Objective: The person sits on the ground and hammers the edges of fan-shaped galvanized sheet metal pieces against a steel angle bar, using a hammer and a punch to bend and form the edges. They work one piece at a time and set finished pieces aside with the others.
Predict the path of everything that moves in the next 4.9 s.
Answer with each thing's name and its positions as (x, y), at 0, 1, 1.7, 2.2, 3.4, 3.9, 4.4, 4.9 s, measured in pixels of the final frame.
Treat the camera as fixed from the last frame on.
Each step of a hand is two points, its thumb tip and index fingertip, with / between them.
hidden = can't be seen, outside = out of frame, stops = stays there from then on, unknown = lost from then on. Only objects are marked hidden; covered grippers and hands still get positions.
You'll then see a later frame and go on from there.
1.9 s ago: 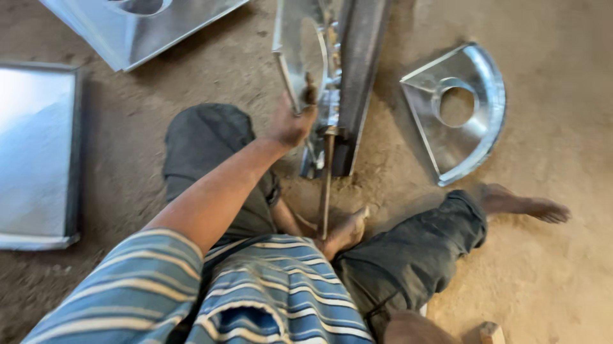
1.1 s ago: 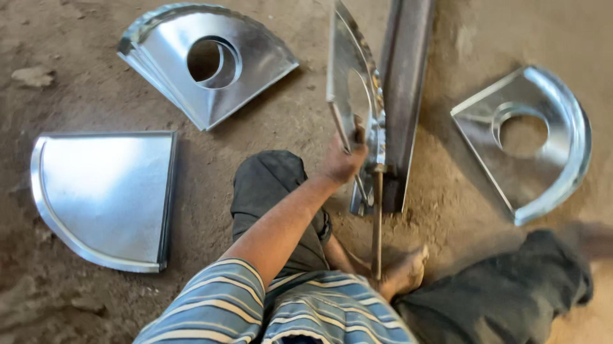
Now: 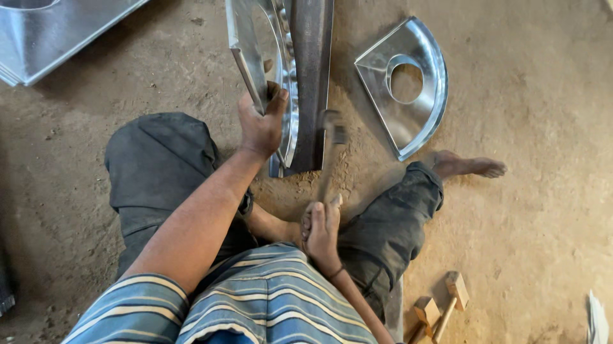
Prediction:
metal-headed hammer with wooden handle: (327, 170) (316, 165) (310, 161) (329, 165) (327, 152) (313, 160) (311, 161) (321, 158)
fan-shaped metal sheet with round hole: (265, 53) (259, 81) (264, 92) (263, 96) (265, 112) (266, 120) (262, 130) (256, 145)
left hand: (285, 92)/(280, 97) (268, 104)/(263, 85) (264, 108)/(265, 92) (272, 110)/(270, 96) (265, 112)/(269, 106) (263, 116)/(267, 118) (264, 123)/(262, 142) (256, 134)/(265, 137)
right hand: (324, 203)/(314, 214) (319, 184)/(316, 195) (316, 184)/(308, 201) (321, 182)/(312, 199) (318, 179)/(310, 194) (315, 179)/(309, 192) (313, 182)/(305, 191) (316, 186)/(310, 206)

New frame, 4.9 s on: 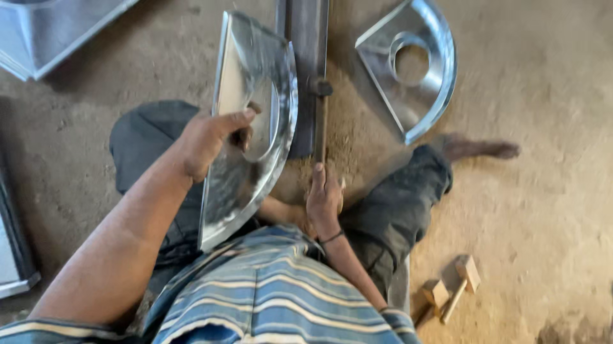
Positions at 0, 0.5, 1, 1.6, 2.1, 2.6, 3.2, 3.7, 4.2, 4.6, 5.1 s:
metal-headed hammer with wooden handle: (321, 139) (311, 146) (314, 149) (315, 148) (318, 133) (312, 144) (314, 139) (315, 149) (324, 133) stops
fan-shaped metal sheet with round hole: (252, 122) (250, 130) (250, 140) (249, 148) (246, 155) (240, 157) (241, 159) (253, 148) (262, 134) (266, 124) (267, 114)
left hand: (251, 111)/(260, 115) (239, 116)/(253, 121) (240, 123)/(254, 127) (237, 127)/(253, 132) (234, 129)/(250, 138) (236, 131)/(251, 141) (245, 130)/(255, 140) (258, 128)/(261, 136) (265, 121)/(268, 129) (271, 117)/(271, 131) (271, 112)/(271, 122)
right hand: (316, 166)/(311, 186) (312, 168)/(308, 178) (320, 160)/(315, 173) (319, 160)/(313, 174) (317, 159)/(310, 175) (314, 159)/(310, 175) (316, 156)/(311, 171) (317, 166)/(313, 178) (321, 159)/(319, 171) stops

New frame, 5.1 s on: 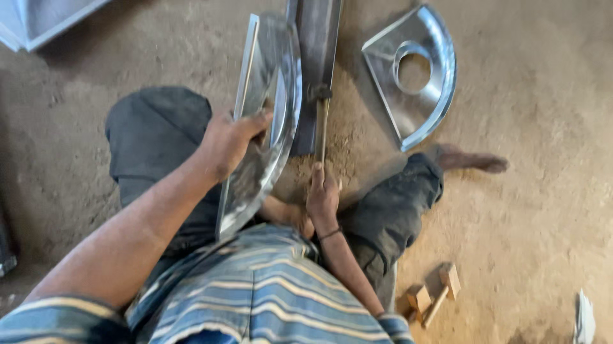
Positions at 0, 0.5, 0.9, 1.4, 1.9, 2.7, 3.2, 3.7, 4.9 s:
metal-headed hammer with wooden handle: (320, 141) (311, 146) (314, 140) (311, 148) (313, 154) (320, 152) (312, 149) (311, 155) (309, 170)
fan-shaped metal sheet with round hole: (265, 115) (267, 112) (267, 104) (269, 98) (263, 91) (258, 83) (263, 75) (270, 76) (260, 64)
left hand: (269, 112)/(269, 124) (270, 109)/(270, 122) (269, 103)/(273, 104) (268, 103)/(271, 111) (263, 107)/(265, 91) (258, 107)/(257, 87) (264, 97)/(264, 79) (277, 93)/(276, 80) (263, 99)/(268, 107)
right hand: (316, 166)/(313, 176) (313, 164)/(313, 178) (312, 168)/(308, 178) (313, 167)/(310, 178) (316, 168)/(313, 178) (316, 177)/(311, 191) (312, 169)/(309, 180) (312, 174)/(306, 184) (314, 187)/(310, 196)

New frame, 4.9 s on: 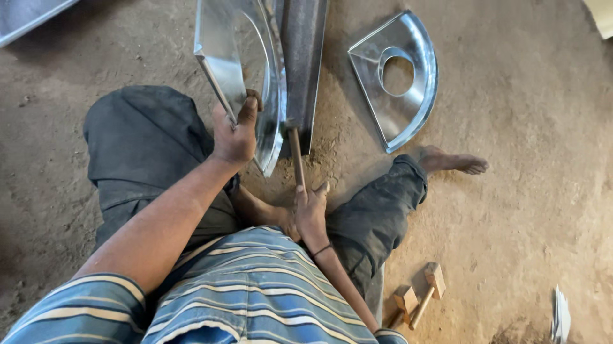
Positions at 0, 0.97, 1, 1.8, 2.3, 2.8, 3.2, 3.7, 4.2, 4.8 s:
metal-headed hammer with wooden handle: (298, 170) (303, 161) (307, 160) (299, 182) (335, 190) (361, 206) (355, 220) (349, 215) (358, 217) (352, 212)
fan-shaped metal sheet with round hole: (249, 65) (245, 57) (243, 56) (242, 57) (223, 68) (291, 73) (306, 79) (307, 81) (315, 98) (334, 91)
left hand: (252, 100)/(258, 107) (253, 96)/(257, 95) (252, 95)/(257, 94) (254, 93)/(258, 91) (176, 68)/(197, 65) (242, 83)/(265, 81) (274, 92)/(288, 92) (283, 97)/(296, 100) (285, 112)/(295, 127) (371, 117)/(402, 91)
right hand: (303, 187)/(300, 196) (305, 184)/(297, 196) (305, 183)/(299, 195) (302, 202)/(298, 213) (324, 213)/(321, 215) (351, 213)/(348, 215) (349, 225)/(346, 228) (347, 222)/(345, 225) (350, 221)/(346, 223) (346, 211)/(342, 214)

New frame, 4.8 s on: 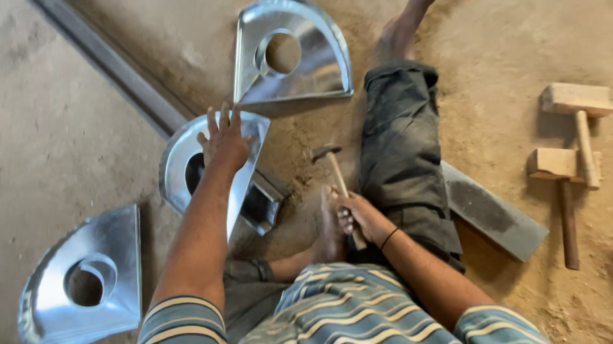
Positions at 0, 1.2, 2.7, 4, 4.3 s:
metal-headed hammer with wooden handle: (342, 189) (211, 242) (226, 221) (338, 197) (335, 197)
fan-shaped metal sheet with round hole: (206, 172) (157, 284) (155, 284) (231, 194) (237, 188)
left hand: (253, 138)/(239, 101) (151, 283)/(140, 286) (144, 283)/(137, 285) (227, 228)/(205, 243) (232, 240)/(246, 237)
right hand: (335, 196)/(339, 200) (231, 268)/(248, 261) (233, 245)/(238, 266) (343, 198)/(341, 211) (339, 196)/(338, 209)

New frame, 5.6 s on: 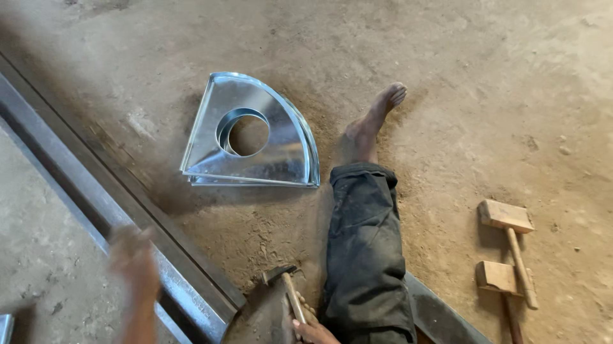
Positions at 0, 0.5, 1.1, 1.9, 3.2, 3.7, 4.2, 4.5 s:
metal-headed hammer with wooden handle: (295, 304) (298, 303) (301, 303) (299, 305) (274, 317) (226, 335) (216, 314) (213, 317)
fan-shaped metal sheet with round hole: hidden hidden outside outside (37, 333) (39, 335) outside outside

